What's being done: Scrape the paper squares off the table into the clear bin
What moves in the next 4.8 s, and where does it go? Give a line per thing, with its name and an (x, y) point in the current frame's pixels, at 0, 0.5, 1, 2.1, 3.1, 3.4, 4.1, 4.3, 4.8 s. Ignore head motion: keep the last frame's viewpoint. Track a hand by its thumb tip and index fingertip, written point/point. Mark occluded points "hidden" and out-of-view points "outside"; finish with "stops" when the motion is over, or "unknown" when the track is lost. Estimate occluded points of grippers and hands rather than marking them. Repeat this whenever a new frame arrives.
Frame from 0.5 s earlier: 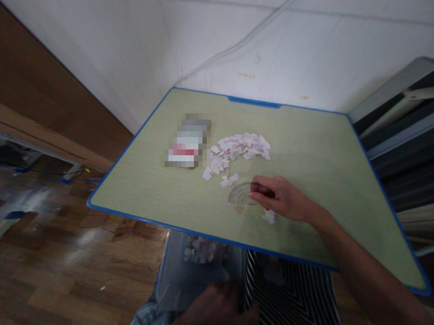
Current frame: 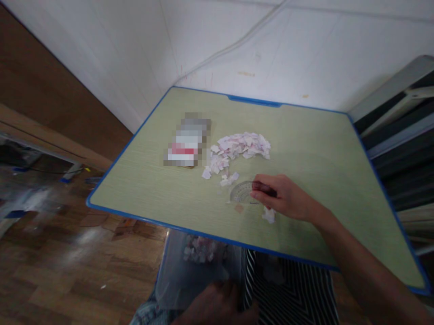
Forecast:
clear plastic protractor: (247, 193) (250, 206) (270, 211) (251, 181) (269, 188) (262, 179) (252, 183) (255, 174) (255, 173)
right hand: (251, 194)/(261, 198) (256, 207)/(269, 210) (273, 207)/(286, 212) (257, 180)/(263, 186) (274, 186)/(289, 193) (270, 179)/(277, 186) (258, 182)/(265, 189) (261, 175)/(266, 181) (262, 177)/(270, 182)

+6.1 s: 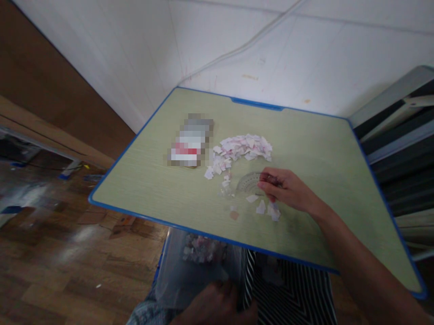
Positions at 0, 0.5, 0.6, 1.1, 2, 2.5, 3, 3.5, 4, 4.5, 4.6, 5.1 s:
clear plastic protractor: (252, 183) (248, 185) (247, 186) (248, 184) (244, 186) (248, 177) (246, 177) (249, 182) (260, 187) (265, 179) (257, 183) (263, 187)
left hand: (242, 312)/(254, 301) (243, 312)/(254, 302) (244, 312)/(254, 302) (241, 311)/(254, 302) (250, 308)/(256, 300) (246, 308)/(255, 299) (245, 310)/(255, 300) (244, 309)/(255, 300) (245, 309)/(256, 300) (243, 310)/(254, 301) (243, 310)/(254, 301) (247, 309)/(256, 301)
right hand: (258, 184)/(264, 189) (255, 187)/(261, 192) (254, 188)/(260, 193) (253, 186)/(260, 191) (251, 187)/(258, 191) (255, 179)/(260, 185) (253, 179)/(258, 185) (254, 183)/(261, 188) (266, 184)/(278, 191) (269, 180)/(280, 187) (262, 183)/(272, 189) (271, 185)/(281, 194)

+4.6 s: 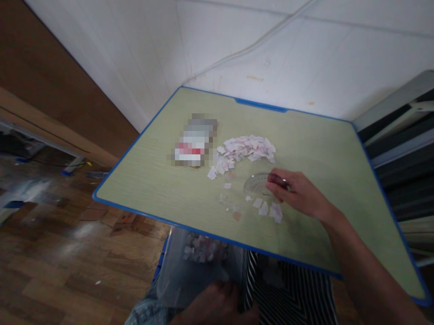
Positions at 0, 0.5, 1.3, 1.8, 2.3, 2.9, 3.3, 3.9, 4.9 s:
clear plastic protractor: (260, 184) (266, 188) (280, 174) (262, 165) (251, 167) (246, 187) (246, 184) (246, 187) (253, 186)
right hand: (265, 184)/(275, 190) (274, 187)/(284, 195) (285, 174)/(297, 183) (268, 167)/(273, 171) (259, 173)/(262, 176) (252, 184)/(257, 189) (252, 186)/(258, 191) (253, 187)/(259, 192) (258, 187)/(265, 192)

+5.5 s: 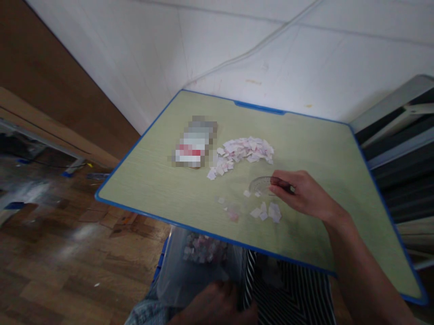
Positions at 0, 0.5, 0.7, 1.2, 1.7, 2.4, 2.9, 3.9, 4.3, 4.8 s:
clear plastic protractor: (262, 186) (278, 179) (267, 192) (282, 227) (293, 244) (301, 256) (276, 199) (211, 218) (209, 222) (236, 192)
small bunch of white paper squares: (269, 212) (269, 212) (269, 215) (284, 241) (291, 258) (276, 274) (276, 274) hidden hidden hidden
left hand: (245, 311)/(255, 302) (241, 312)/(253, 300) (242, 311)/(251, 299) (239, 307)/(251, 296) (236, 306)/(250, 293) (235, 306)/(249, 291) (237, 307)/(250, 293) (243, 306)/(252, 295) stops
right hand: (270, 186)/(279, 194) (285, 180)/(289, 186) (272, 191)/(279, 197) (284, 222)/(292, 228) (300, 242)/(308, 251) (313, 257)/(318, 268) (281, 202)/(290, 216) (219, 218)/(229, 226) (217, 226)/(228, 235) (244, 192)/(250, 200)

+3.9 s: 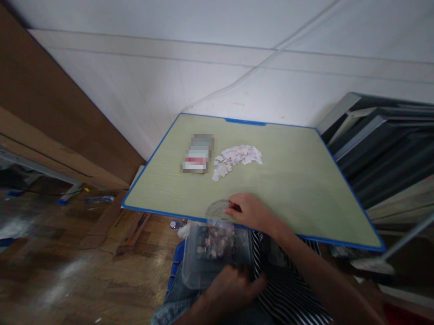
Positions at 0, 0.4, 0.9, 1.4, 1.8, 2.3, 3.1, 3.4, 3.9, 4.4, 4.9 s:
clear plastic protractor: (220, 211) (219, 214) (237, 186) (239, 167) (243, 172) (258, 164) (256, 174) (255, 174) (258, 178) (254, 173) (247, 176)
small bunch of white paper squares: hidden hidden hidden hidden (231, 177) (233, 179) (233, 179) (244, 182) (249, 185) (253, 184) (255, 184)
right hand: (226, 211)/(235, 215) (226, 216)/(235, 221) (243, 185)/(248, 192) (245, 169)/(246, 175) (249, 171)/(251, 177) (263, 163)/(266, 169) (256, 172)/(262, 178) (257, 172)/(262, 178) (261, 174)/(270, 181) (259, 172)/(265, 178) (253, 174)/(257, 180)

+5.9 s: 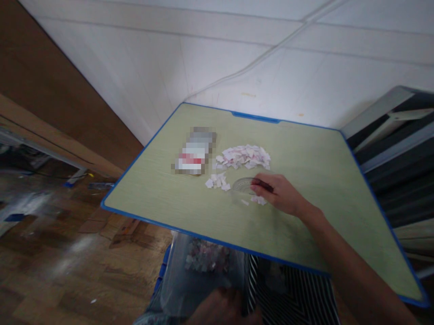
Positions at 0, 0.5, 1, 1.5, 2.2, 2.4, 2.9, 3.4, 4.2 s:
clear plastic protractor: (245, 186) (250, 182) (253, 181) (256, 178) (268, 181) (265, 190) (272, 207) (263, 190) (299, 261)
small bunch of white paper squares: (259, 200) (259, 200) (259, 200) (259, 200) (259, 200) (260, 203) (265, 209) (266, 210) (282, 286)
right hand: (250, 189)/(255, 194) (254, 182)/(257, 188) (258, 182)/(262, 188) (263, 179)/(266, 185) (273, 180)/(280, 187) (272, 187)/(281, 194) (274, 203)/(285, 208) (267, 189)/(279, 194) (310, 262)/(320, 275)

